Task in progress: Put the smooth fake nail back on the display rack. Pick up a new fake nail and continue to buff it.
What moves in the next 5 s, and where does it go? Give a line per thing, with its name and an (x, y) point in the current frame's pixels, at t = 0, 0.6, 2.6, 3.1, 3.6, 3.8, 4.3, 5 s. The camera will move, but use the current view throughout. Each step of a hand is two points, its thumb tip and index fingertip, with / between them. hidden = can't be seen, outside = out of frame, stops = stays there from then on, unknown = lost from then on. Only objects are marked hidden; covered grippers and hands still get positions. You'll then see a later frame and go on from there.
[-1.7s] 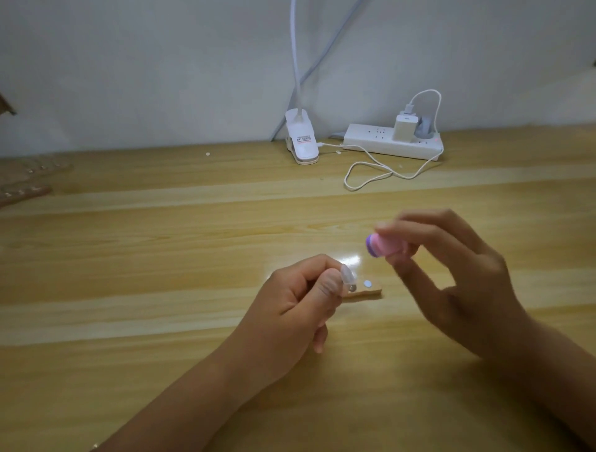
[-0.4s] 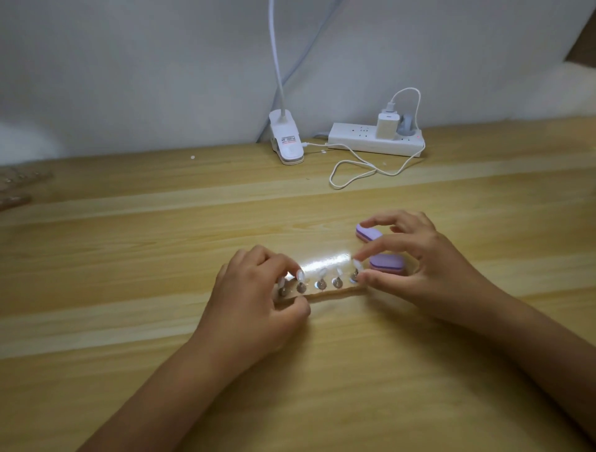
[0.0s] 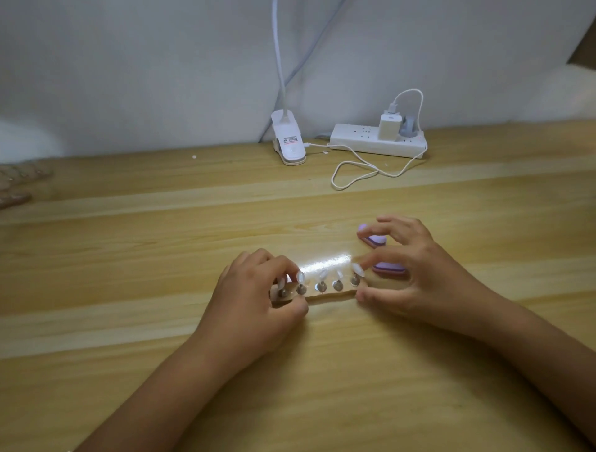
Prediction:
pink and purple nail buffer: (390, 267) (390, 267) hidden hidden hidden (311, 175) (334, 233) (329, 275)
nail display rack: (321, 292) (495, 199) hidden hidden hidden hidden hidden hidden
nail display rack: (7, 199) (7, 199) (7, 199) (105, 217) (230, 240) (291, 252) (318, 258) (317, 258)
clear fake nail on metal stand: (357, 274) (531, 199) hidden hidden hidden hidden hidden hidden
clear fake nail on metal stand: hidden hidden outside (67, 224) (198, 240) (261, 248) (290, 251) hidden
clear fake nail on metal stand: hidden hidden outside (78, 220) (208, 236) (274, 244) (303, 250) (302, 250)
clear fake nail on metal stand: hidden hidden outside (92, 217) (222, 233) (288, 242) (317, 248) (316, 248)
left hand: (303, 298)/(305, 285) (450, 204)/(460, 189) unknown
right hand: (353, 301)/(351, 279) (516, 220)/(531, 209) unknown

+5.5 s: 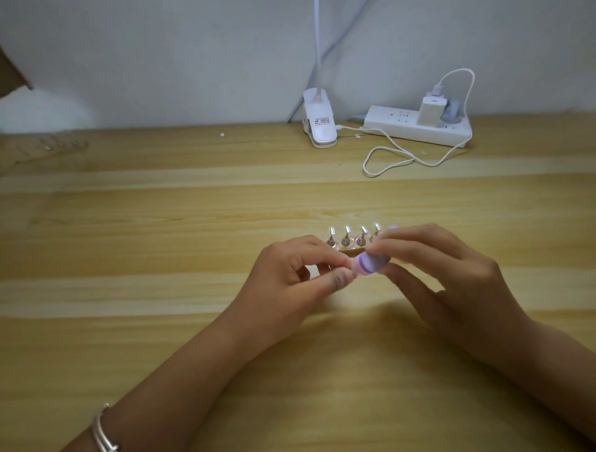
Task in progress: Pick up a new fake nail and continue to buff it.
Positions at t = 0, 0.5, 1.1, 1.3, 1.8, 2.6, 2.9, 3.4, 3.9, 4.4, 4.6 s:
pink and purple nail buffer: (370, 263) (369, 262) (368, 264) (371, 262) (368, 267) (356, 283) (370, 266) (368, 267) (368, 266) (369, 263) (362, 271)
left hand: (351, 277)/(357, 273) (352, 275)/(359, 271) (357, 274)/(364, 265) (357, 272)/(363, 265) (355, 272)/(365, 268) (351, 272)/(361, 279) (352, 272)/(362, 280) (350, 268)/(361, 281) (362, 274)/(372, 273) (358, 272)/(369, 274) (361, 272)/(373, 270)
right hand: (385, 261)/(371, 249) (384, 263)/(371, 251) (383, 266)/(373, 252) (383, 264)/(373, 251) (381, 263)/(370, 264) (373, 275)/(359, 271) (383, 262)/(372, 259) (380, 269)/(371, 253) (381, 267)/(370, 251) (381, 266)/(370, 250) (376, 269)/(366, 254)

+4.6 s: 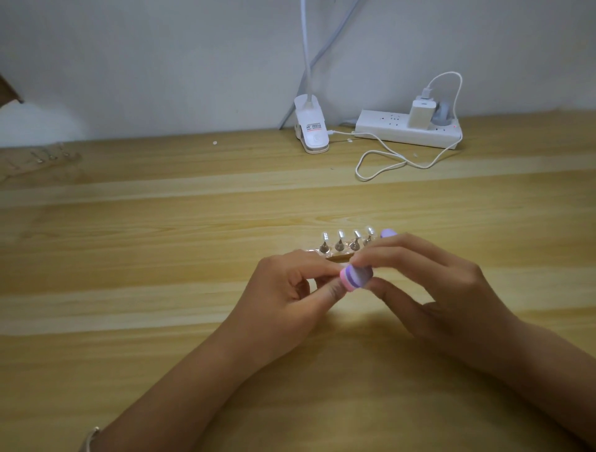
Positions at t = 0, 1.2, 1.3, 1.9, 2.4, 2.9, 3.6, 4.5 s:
pink and purple nail buffer: (356, 276) (355, 279) (350, 291) (354, 280) (381, 242) (366, 257) (374, 250) (355, 284)
nail display rack: (340, 253) (340, 253) (340, 253) (340, 253) (340, 253) (340, 253) (327, 270) (337, 259)
clear fake nail on metal stand: hidden hidden hidden hidden (324, 247) (312, 242) (296, 265) hidden
clear fake nail on metal stand: (325, 244) (325, 244) (325, 244) (325, 244) (325, 244) (325, 244) (311, 261) hidden
clear fake nail on metal stand: (340, 242) (340, 242) (340, 242) (340, 242) (340, 242) (340, 242) (325, 261) hidden
left hand: (354, 277)/(367, 275) (347, 274)/(354, 290) (347, 278)/(360, 284) (346, 276)/(355, 276) (325, 252)/(332, 254) (313, 248)/(319, 243) (323, 273)/(320, 257) (346, 274)/(351, 269)
right hand: (369, 273)/(359, 259) (368, 277)/(360, 267) (367, 284)/(354, 274) (369, 273)/(359, 263) (390, 247)/(382, 237) (380, 255)/(371, 244) (384, 255)/(377, 243) (375, 273)/(356, 263)

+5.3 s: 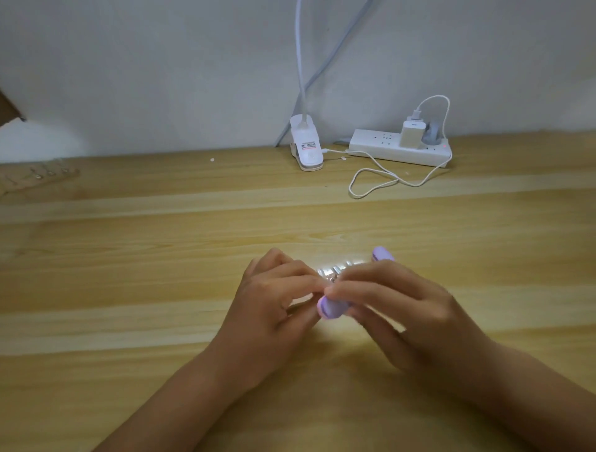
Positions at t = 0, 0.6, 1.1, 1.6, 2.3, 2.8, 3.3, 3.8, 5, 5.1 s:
pink and purple nail buffer: (332, 306) (348, 290) (346, 292) (328, 318) (346, 292) (339, 302) (345, 304) (355, 286) (346, 308) (359, 287)
left hand: (334, 293)/(343, 290) (338, 290)/(344, 285) (338, 287)/(343, 282) (334, 292)/(338, 290) (339, 288)/(345, 287) (340, 288)/(349, 286) (342, 290)/(352, 283) (351, 298)/(359, 302) (343, 287)/(347, 321) (339, 286)/(345, 320)
right hand: (357, 294)/(335, 289) (362, 289)/(346, 277) (363, 289)/(344, 280) (354, 301)/(329, 302) (364, 285)/(343, 279) (358, 292)/(337, 284) (362, 296)/(344, 288) (371, 279)/(356, 269) (373, 290)/(346, 285) (375, 280)/(356, 267)

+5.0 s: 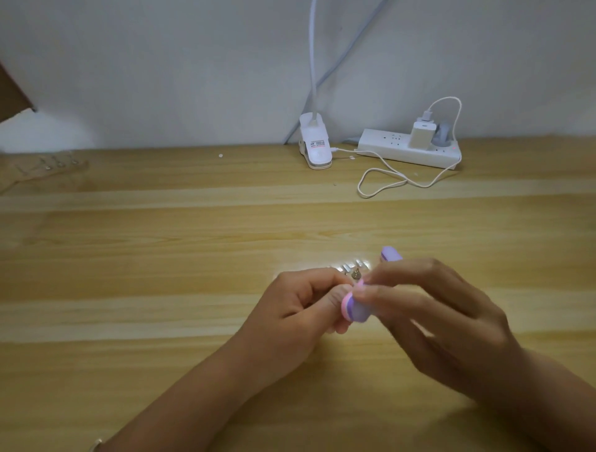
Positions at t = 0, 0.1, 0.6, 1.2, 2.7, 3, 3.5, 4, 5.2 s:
pink and purple nail buffer: (357, 306) (370, 285) (371, 287) (384, 270) (346, 315) (357, 302) (356, 307) (369, 287) (372, 273)
clear fake nail on metal stand: hidden hidden hidden (355, 285) hidden hidden hidden hidden (313, 277)
left hand: (355, 285)/(359, 318) (351, 284)/(357, 317) (350, 285)/(355, 317) (349, 283)/(356, 314) (351, 285)/(368, 303) (350, 281)/(362, 308) (350, 281)/(356, 315) (351, 282)/(355, 318) (328, 282)/(321, 282)
right hand: (384, 289)/(358, 282) (386, 278)/(369, 265) (384, 279)/(373, 266) (394, 267)/(383, 252) (368, 295)/(347, 292) (377, 288)/(359, 277) (373, 296)/(360, 288) (382, 283)/(366, 276) (387, 271)/(374, 260)

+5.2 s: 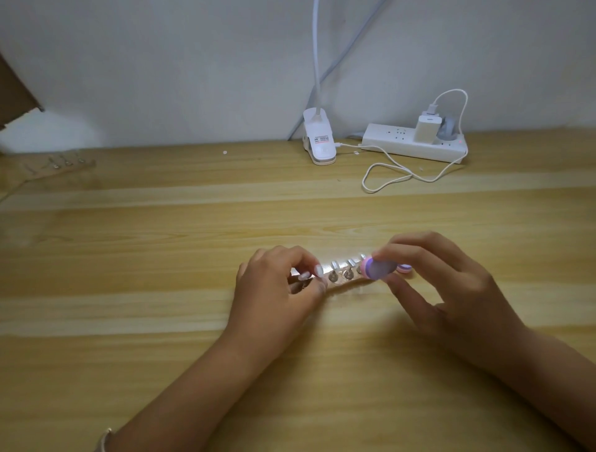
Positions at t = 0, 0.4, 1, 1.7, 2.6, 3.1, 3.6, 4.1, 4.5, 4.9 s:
pink and purple nail buffer: (377, 267) (380, 264) (386, 253) (358, 291) (354, 300) (396, 248) (369, 276) (353, 296) (379, 263) (377, 272)
nail display rack: (334, 282) (329, 293) stops
clear fake nail on metal stand: (303, 279) (293, 289) hidden hidden hidden hidden hidden hidden hidden hidden
clear fake nail on metal stand: (319, 271) (310, 283) hidden hidden (311, 296) stops
clear fake nail on metal stand: (334, 272) (327, 281) (346, 281) hidden hidden (361, 275) stops
left hand: (333, 277)/(326, 276) (333, 292)/(330, 283) (353, 280)/(353, 277) (354, 281)/(356, 283) (357, 283)/(371, 282) (359, 280)/(374, 284) (355, 281)/(359, 278) (354, 279)/(360, 275) (362, 282)/(368, 280) (368, 283)/(375, 274)
right hand: (392, 265)/(379, 254) (393, 265)/(382, 252) (394, 263)/(387, 245) (380, 284)/(358, 272) (378, 288)/(357, 280) (409, 250)/(397, 239) (388, 273)/(367, 259) (378, 283)/(357, 277) (394, 262)/(379, 250) (386, 271)/(379, 257)

